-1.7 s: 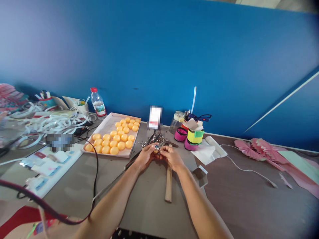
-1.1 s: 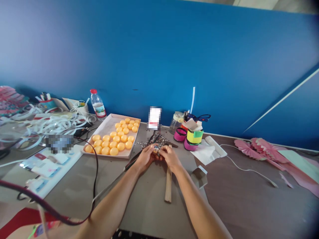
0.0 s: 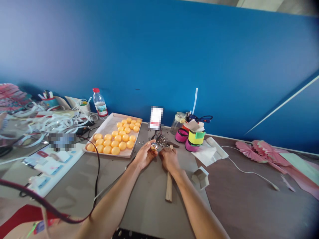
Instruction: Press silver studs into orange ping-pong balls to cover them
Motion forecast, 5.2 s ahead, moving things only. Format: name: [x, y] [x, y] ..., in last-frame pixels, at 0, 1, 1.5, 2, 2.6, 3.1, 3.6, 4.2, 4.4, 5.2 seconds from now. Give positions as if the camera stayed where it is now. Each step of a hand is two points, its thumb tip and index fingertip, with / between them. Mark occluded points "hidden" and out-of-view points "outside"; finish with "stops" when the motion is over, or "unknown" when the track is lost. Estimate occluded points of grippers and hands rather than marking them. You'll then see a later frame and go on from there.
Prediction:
left hand: [152, 142]/[155, 141] [155, 145]/[155, 141] [157, 146]/[155, 142] [158, 147]/[156, 143] [160, 149]/[157, 145] [159, 148]/[158, 144] [156, 145]/[155, 142] [156, 145]/[155, 142] [156, 145]/[155, 143] [159, 147]/[157, 144]
right hand: [162, 155]/[159, 157] [165, 148]/[165, 146] [164, 147]/[164, 145] [161, 149]/[161, 149] [161, 150]/[162, 151] [162, 148]/[163, 149] [163, 155]/[160, 156] [163, 151]/[165, 152] [161, 148]/[162, 148] [160, 149]/[161, 150]

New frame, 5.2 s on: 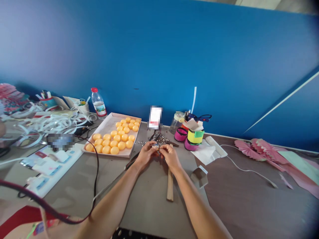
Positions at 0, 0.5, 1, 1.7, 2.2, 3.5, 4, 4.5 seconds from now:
right hand: [159, 149]/[160, 150] [159, 150]/[161, 151] [162, 152]/[161, 147] [169, 154]/[166, 154] [171, 153]/[168, 154] [160, 149]/[159, 150] stops

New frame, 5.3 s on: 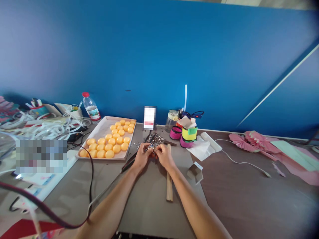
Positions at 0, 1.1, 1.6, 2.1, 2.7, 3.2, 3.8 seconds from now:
hammer with wooden handle: [169, 173] [170, 167] [168, 171] [170, 166] [171, 171] [163, 175] [163, 172]
left hand: [153, 148]/[150, 145] [148, 144]/[147, 141] [149, 145]/[150, 142] [148, 144]/[148, 141] [146, 143]/[147, 140] stops
right hand: [155, 149]/[156, 151] [162, 144]/[159, 142] [158, 146]/[157, 144] [160, 143]/[160, 142] [161, 145]/[155, 144] [157, 144]/[155, 149] [157, 144]/[155, 150]

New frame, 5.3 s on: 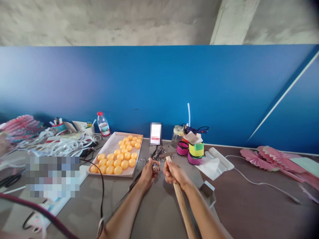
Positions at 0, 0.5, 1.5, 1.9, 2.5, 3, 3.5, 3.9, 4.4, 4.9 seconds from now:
left hand: [151, 157]/[158, 165] [149, 156]/[155, 165] [150, 156]/[156, 164] [151, 157]/[157, 164] [151, 156]/[157, 163] [153, 159]/[155, 154] [152, 158]/[156, 158] [152, 158]/[155, 158] [151, 157]/[155, 158] [152, 157]/[156, 161]

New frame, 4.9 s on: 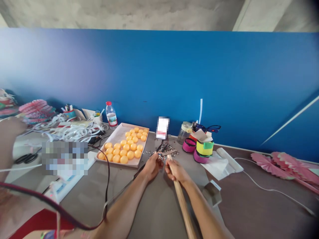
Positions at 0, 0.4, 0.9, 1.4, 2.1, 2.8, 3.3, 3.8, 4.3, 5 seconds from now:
hammer with wooden handle: [179, 190] [182, 189] [180, 191] [182, 188] [181, 191] [184, 188] [182, 190] [183, 183] [184, 184] [185, 185]
left hand: [158, 150]/[162, 154] [158, 150]/[163, 153] [158, 150]/[163, 154] [156, 149]/[162, 152] [159, 151]/[163, 152] [158, 151]/[160, 146] [159, 152]/[162, 150] [158, 151]/[160, 148] [160, 153]/[159, 151] [159, 152]/[158, 152]
right hand: [169, 157]/[169, 164] [173, 156]/[170, 164] [171, 157]/[171, 164] [174, 155]/[173, 163] [171, 155]/[171, 163] [178, 154]/[175, 161] [169, 156]/[170, 164] [178, 156]/[180, 158] [184, 163]/[184, 155] [168, 164]/[166, 155]

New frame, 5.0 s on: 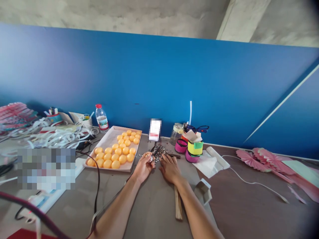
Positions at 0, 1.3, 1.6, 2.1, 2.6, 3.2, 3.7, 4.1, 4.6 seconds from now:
orange ping-pong ball with silver studs: [151, 159] [154, 157] [154, 158] [156, 158] [157, 158] [157, 159] stops
left hand: [152, 155]/[151, 154] [152, 155]/[155, 151] [151, 154]/[155, 151] [156, 159]/[156, 153] [155, 157]/[157, 154] [157, 157]/[158, 156] [157, 159]/[158, 157] [158, 160]/[158, 158] [160, 161]/[158, 159]
right hand: [161, 166]/[159, 158] [168, 163]/[164, 164] [168, 161]/[163, 162] [167, 157]/[167, 158] [163, 160]/[164, 160] [161, 160]/[162, 161] [161, 161]/[163, 162] [161, 161]/[163, 163] [161, 161]/[163, 164]

